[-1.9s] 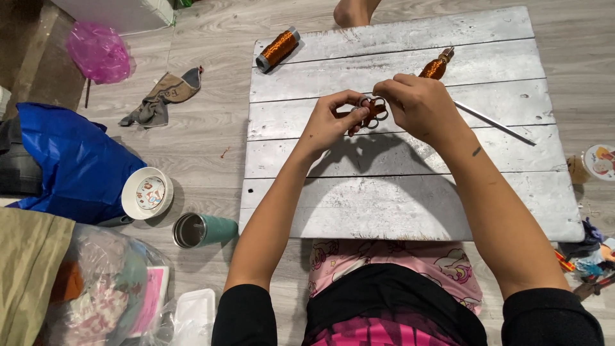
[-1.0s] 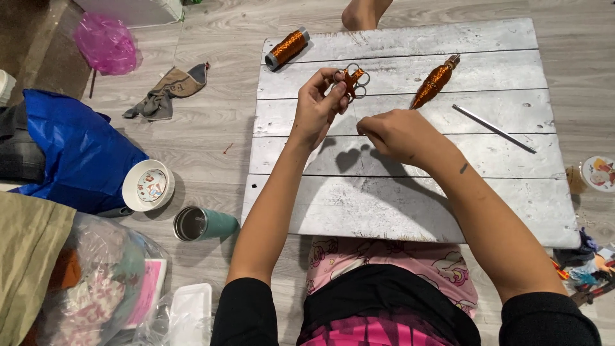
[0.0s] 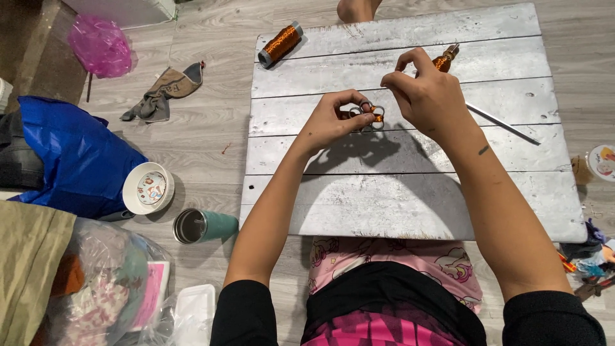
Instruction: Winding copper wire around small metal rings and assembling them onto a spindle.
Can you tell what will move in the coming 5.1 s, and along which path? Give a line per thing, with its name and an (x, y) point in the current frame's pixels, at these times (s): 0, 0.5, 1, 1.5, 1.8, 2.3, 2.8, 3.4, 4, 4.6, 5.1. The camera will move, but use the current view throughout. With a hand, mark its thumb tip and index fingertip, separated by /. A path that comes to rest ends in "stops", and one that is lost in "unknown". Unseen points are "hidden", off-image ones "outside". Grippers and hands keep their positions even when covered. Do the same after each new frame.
flower-shaped metal ring cluster wrapped in copper wire: (368, 116) (351, 124) (345, 104) (338, 90) (343, 92) (342, 90) (339, 90) (340, 92) (338, 86) (329, 81) (309, 76)
left hand: (373, 120)/(370, 114) (352, 128)/(349, 119) (353, 106)/(348, 99) (346, 90)/(341, 84) (354, 94)/(351, 89) (353, 95)/(350, 89) (350, 93)/(345, 88) (351, 97)/(346, 91) (349, 88)/(345, 85) (340, 83)/(336, 81) (319, 76)/(314, 70)
right hand: (394, 80)/(391, 83) (402, 75)/(393, 72) (402, 77)/(408, 65) (396, 76)/(399, 77) (387, 80)/(391, 84) (386, 87)/(385, 66) (388, 86)/(386, 83) (390, 90)/(394, 93) (398, 110)/(398, 122) (403, 102)/(402, 116) (395, 94)/(391, 103)

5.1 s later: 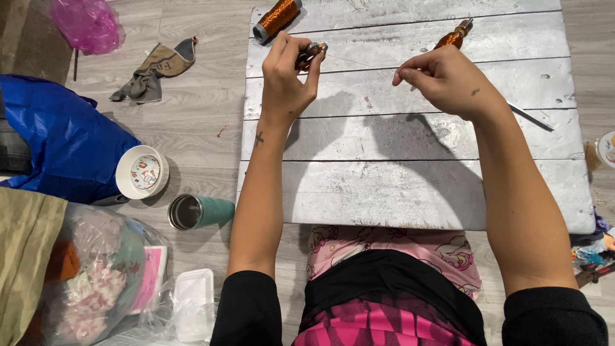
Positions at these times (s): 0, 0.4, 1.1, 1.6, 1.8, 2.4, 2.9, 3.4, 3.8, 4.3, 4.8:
flower-shaped metal ring cluster wrapped in copper wire: (309, 56) (323, 77) (347, 109) (316, 67) (306, 50) (316, 59) (339, 74) (353, 88) (363, 96) (354, 80) (337, 62)
left hand: (320, 55)/(315, 49) (336, 80)/(330, 74) (350, 116)/(350, 105) (307, 73)/(302, 67) (300, 56)/(294, 50) (318, 64)/(314, 60) (339, 80)/(336, 76) (352, 93)/(351, 84) (362, 103)/(361, 94) (358, 98)/(353, 75) (332, 56)/(334, 61)
right hand: (402, 76)/(397, 85) (411, 54)/(412, 51) (417, 42)/(409, 39) (365, 98)/(360, 89) (358, 111)/(350, 103) (359, 111)/(355, 121) (368, 64)/(364, 63) (373, 8)/(369, 9) outside (375, 31)/(370, 38) (368, 108)/(354, 100)

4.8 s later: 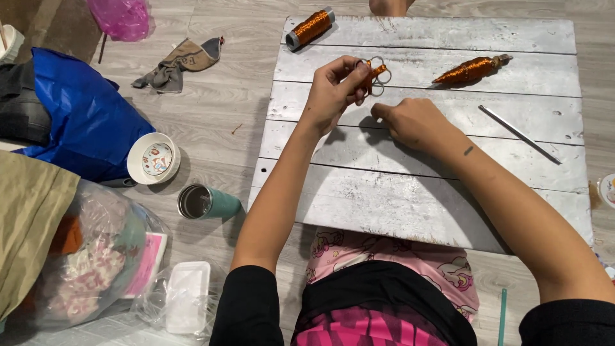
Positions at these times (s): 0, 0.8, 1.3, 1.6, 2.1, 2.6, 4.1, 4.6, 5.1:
flower-shaped metal ring cluster wrapped in copper wire: (372, 76) (376, 88) (379, 82) (366, 67) (382, 92) (379, 77) (370, 66) (390, 99) (390, 88)
tapered spindle of copper wire: (469, 71) (469, 71) (469, 71) (469, 71) (469, 71) (463, 79) (421, 151) (362, 126) (357, 98)
left hand: (367, 70)/(369, 75) (377, 90)/(377, 80) (373, 90)/(374, 77) (360, 76)/(359, 63) (377, 99)/(378, 90) (374, 86)/(372, 76) (365, 73)/(364, 63) (383, 108)/(384, 94) (385, 97)/(388, 86)
right hand: (391, 123)/(378, 114) (394, 62)/(389, 70) (389, 68)/(376, 72) (372, 112)/(370, 121) (405, 48)/(393, 55) (392, 145)/(386, 142) (389, 123)/(381, 127) (402, 64)/(395, 69) (406, 125)/(402, 129)

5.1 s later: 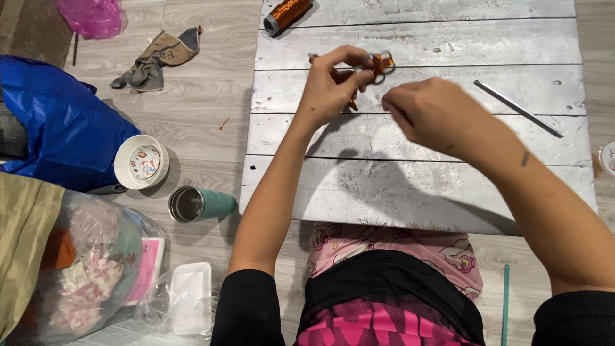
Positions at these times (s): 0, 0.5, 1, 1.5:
flower-shaped metal ring cluster wrapped in copper wire: (375, 67) (380, 107) (373, 120) (370, 71)
tapered spindle of copper wire: (336, 85) (355, 64) stops
left hand: (370, 78)/(372, 65) (371, 107)/(374, 97) (360, 123)/(366, 111) (364, 78)/(363, 66)
right hand: (394, 106)/(391, 111) (400, 98)/(390, 104) (393, 86)/(385, 91) (395, 123)/(390, 124)

